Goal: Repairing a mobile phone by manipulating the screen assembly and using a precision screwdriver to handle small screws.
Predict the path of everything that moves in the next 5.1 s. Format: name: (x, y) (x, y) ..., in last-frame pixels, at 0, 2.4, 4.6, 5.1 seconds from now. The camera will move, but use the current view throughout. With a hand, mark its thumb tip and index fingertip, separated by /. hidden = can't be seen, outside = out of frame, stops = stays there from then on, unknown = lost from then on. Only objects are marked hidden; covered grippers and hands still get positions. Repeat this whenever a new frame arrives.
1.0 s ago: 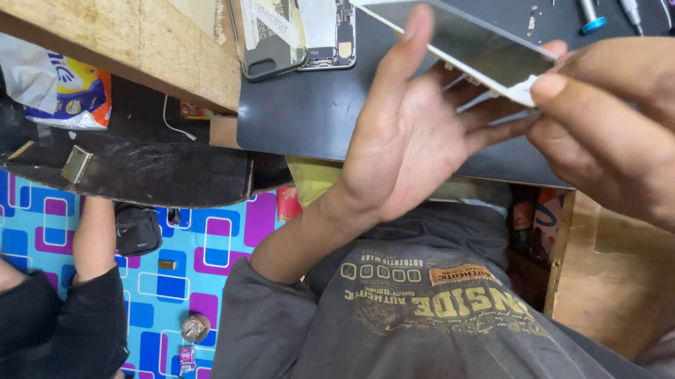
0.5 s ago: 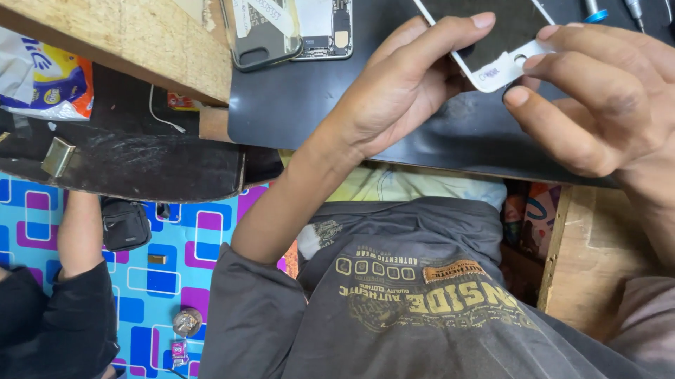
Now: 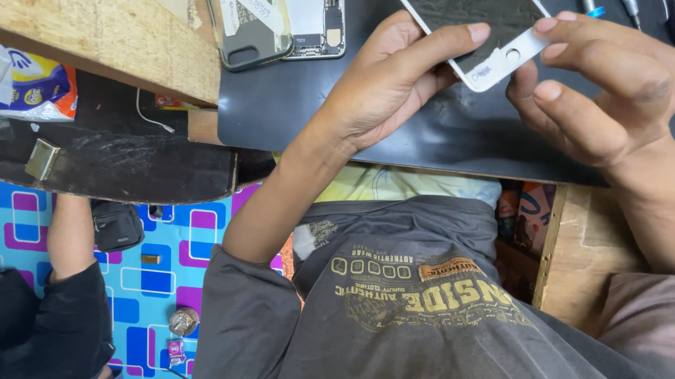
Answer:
white phone screen assembly: (477, 23) (499, 16) (473, 59) (473, 59)
left hand: (481, 34)/(497, 34) (427, 70)/(499, 47) outside unknown
right hand: (528, 62)/(550, 93) (622, 6)/(610, 28) unknown

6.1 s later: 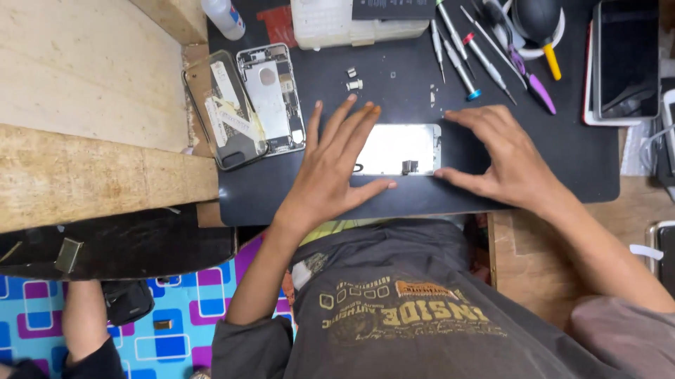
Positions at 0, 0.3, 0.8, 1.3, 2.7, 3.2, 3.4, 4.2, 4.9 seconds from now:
left hand: (397, 181)/(380, 108) (389, 176)/(383, 110) (391, 173)/(381, 110) stops
right hand: (440, 173)/(448, 115) (444, 155)/(449, 126) (445, 142)/(451, 125) (446, 146)/(450, 123) stops

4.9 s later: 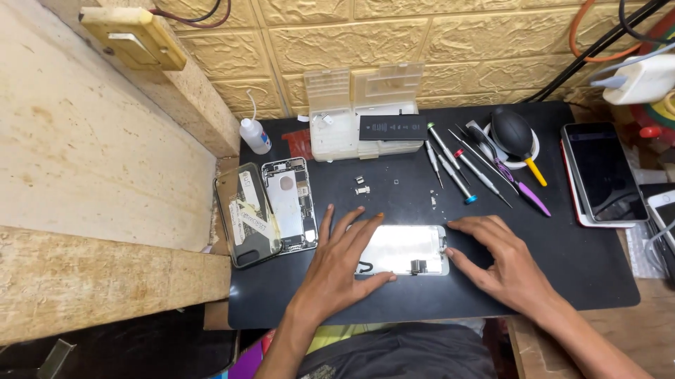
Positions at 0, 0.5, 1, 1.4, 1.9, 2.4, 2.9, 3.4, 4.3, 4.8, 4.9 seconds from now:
white phone screen assembly: (401, 251) (401, 251) (401, 251) (401, 251) (401, 251) (401, 251) (401, 251) (401, 251) (401, 251) (390, 241) (389, 234)
left hand: (396, 276)/(384, 219) (396, 276)/(385, 218) (394, 274)/(382, 216) (394, 273)/(381, 215) (397, 273)/(385, 217) (397, 273)/(383, 217) (398, 275)/(386, 218) (395, 273)/(383, 217) (394, 279)/(389, 227) (391, 227)/(390, 222) (389, 221)/(388, 217)
right hand: (448, 253)/(449, 227) (446, 256)/(448, 228) (447, 252)/(449, 227) (446, 251)/(447, 226) (447, 253)/(448, 225) (448, 250)/(445, 232) (449, 244)/(446, 235) (457, 245)/(454, 236) (431, 281)/(428, 226) (457, 265)/(459, 227) (460, 259)/(461, 237)

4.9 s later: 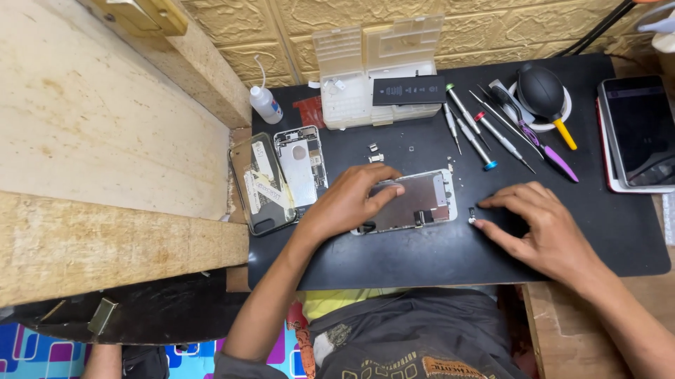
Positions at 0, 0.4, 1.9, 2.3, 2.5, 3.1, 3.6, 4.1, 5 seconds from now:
white phone screen assembly: (404, 203) (411, 200) (414, 199) (413, 200) (412, 200) (413, 203) (410, 200) (412, 200) (403, 221)
small metal phone part: (471, 216) (468, 216) (459, 189) (458, 190) (458, 191) (457, 192) (455, 188) (456, 187) (441, 208)
left hand: (404, 190)/(403, 186) (405, 186)/(408, 181) (405, 186)/(409, 181) (407, 188)/(411, 182) (406, 188)/(409, 183) (408, 191)/(410, 183) (407, 190)/(408, 182) (407, 190)/(408, 181) (402, 210)/(401, 196)
right hand: (478, 228)/(481, 206) (471, 225)/(470, 213) (468, 196)/(465, 191) (468, 198)/(481, 190) (471, 199)/(479, 188) (460, 199)/(468, 182) (458, 193)/(458, 174) (458, 196)/(460, 171) (455, 226)/(461, 202)

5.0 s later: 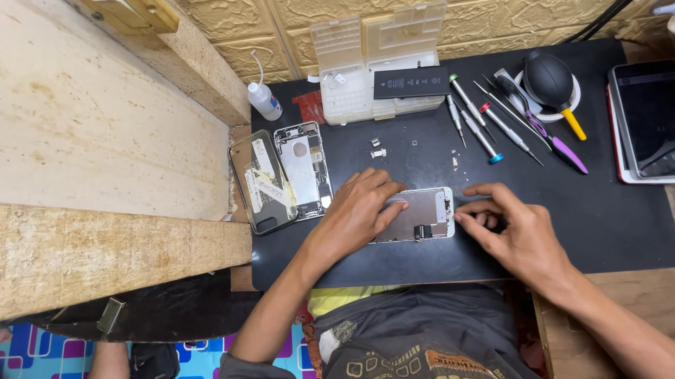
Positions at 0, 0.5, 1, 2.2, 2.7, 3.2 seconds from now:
red-capped precision screwdriver: (510, 134) (510, 134) (497, 118) (540, 100) (493, 168) (485, 169)
left hand: (405, 205)/(404, 191) (411, 207)/(406, 191) (454, 244)/(436, 210) (458, 245)/(434, 208) (461, 239)/(432, 197) (459, 238)/(437, 195)
right hand: (460, 221)/(466, 196) (533, 175)/(535, 161) (479, 149)/(489, 137) (527, 121)/(539, 115) (486, 168)/(499, 162) (481, 170)/(492, 162)

